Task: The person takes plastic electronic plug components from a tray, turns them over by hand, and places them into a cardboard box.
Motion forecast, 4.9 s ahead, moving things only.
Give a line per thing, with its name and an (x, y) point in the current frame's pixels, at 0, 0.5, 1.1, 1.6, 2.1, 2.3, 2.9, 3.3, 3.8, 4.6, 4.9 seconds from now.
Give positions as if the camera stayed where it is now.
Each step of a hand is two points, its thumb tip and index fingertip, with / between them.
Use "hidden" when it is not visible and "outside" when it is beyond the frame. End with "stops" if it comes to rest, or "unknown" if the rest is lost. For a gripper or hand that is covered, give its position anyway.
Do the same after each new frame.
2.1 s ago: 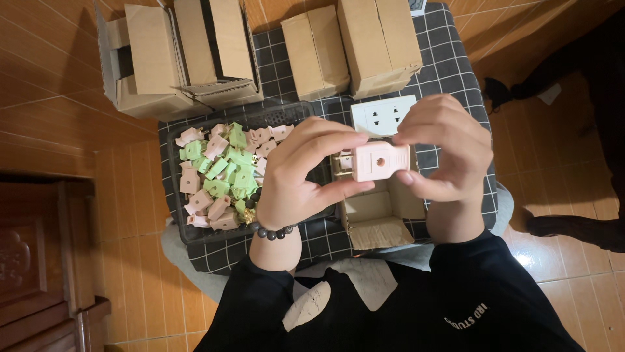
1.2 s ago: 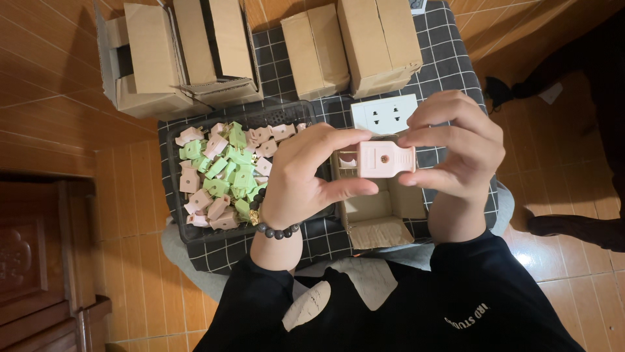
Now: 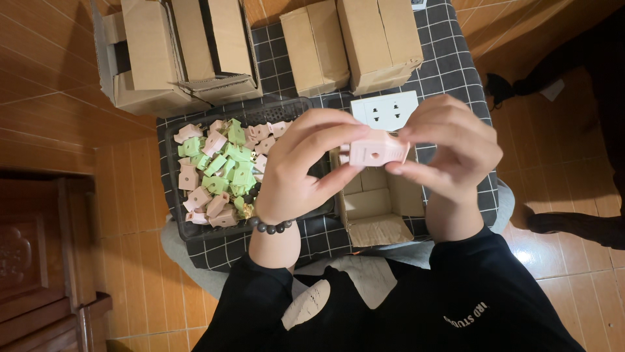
pink two-pin plug: (377, 151) (374, 171) (366, 152) (370, 161) (368, 153) (367, 158) (377, 158) (379, 166) (390, 163) (386, 151) (383, 156)
left hand: (361, 157)/(362, 130) (378, 183)/(372, 149) (365, 155)/(361, 127) (372, 184)/(361, 140) (365, 163)/(363, 131) (367, 167)/(360, 138) (371, 174)/(361, 148) (373, 186)/(355, 158) (371, 181)/(376, 148) (360, 164)/(366, 166) (359, 153)/(359, 147)
right hand: (383, 166)/(399, 144) (377, 160)/(362, 133) (372, 173)/(385, 132) (382, 184)/(386, 140) (374, 173)/(390, 140) (375, 167)/(385, 133) (385, 166)/(388, 133) (399, 182)/(391, 153) (403, 173)/(391, 135) (397, 166)/(402, 126) (395, 171)/(405, 150)

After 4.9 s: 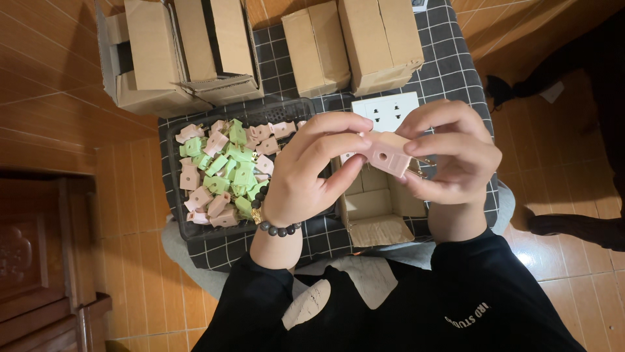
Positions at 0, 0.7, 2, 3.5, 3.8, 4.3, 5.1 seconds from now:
pink two-pin plug: (386, 154) (379, 144) (384, 154) (352, 167) (381, 106) (375, 127) hidden
left hand: (362, 151)/(362, 145) (388, 170)/(385, 166) (382, 170)/(382, 156) (360, 196)/(338, 153) (390, 126)/(388, 83) (377, 136)/(369, 130) (388, 100)/(385, 114)
right hand: (398, 168)/(407, 148) (381, 160)/(380, 129) (398, 148)/(384, 124) (420, 111)/(413, 85) (420, 82)/(417, 77) (405, 94)/(399, 88) (412, 91)/(403, 90)

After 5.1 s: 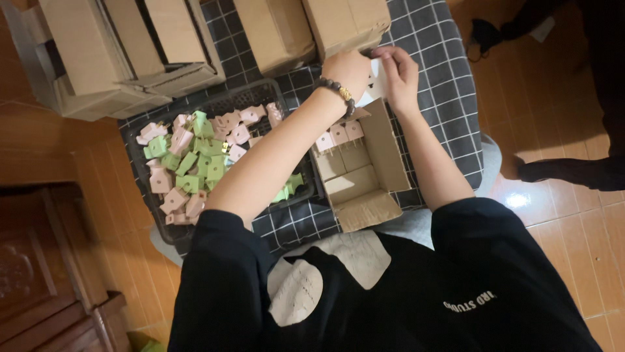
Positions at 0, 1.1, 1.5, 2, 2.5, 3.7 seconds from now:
pink two-pin plug: hidden hidden hidden (374, 47) hidden (383, 154)
left hand: (359, 69)/(357, 85) (362, 83)/(362, 86) (376, 69)/(369, 78) (364, 46)/(374, 44) (379, 59)/(374, 68) (381, 162)/(388, 149)

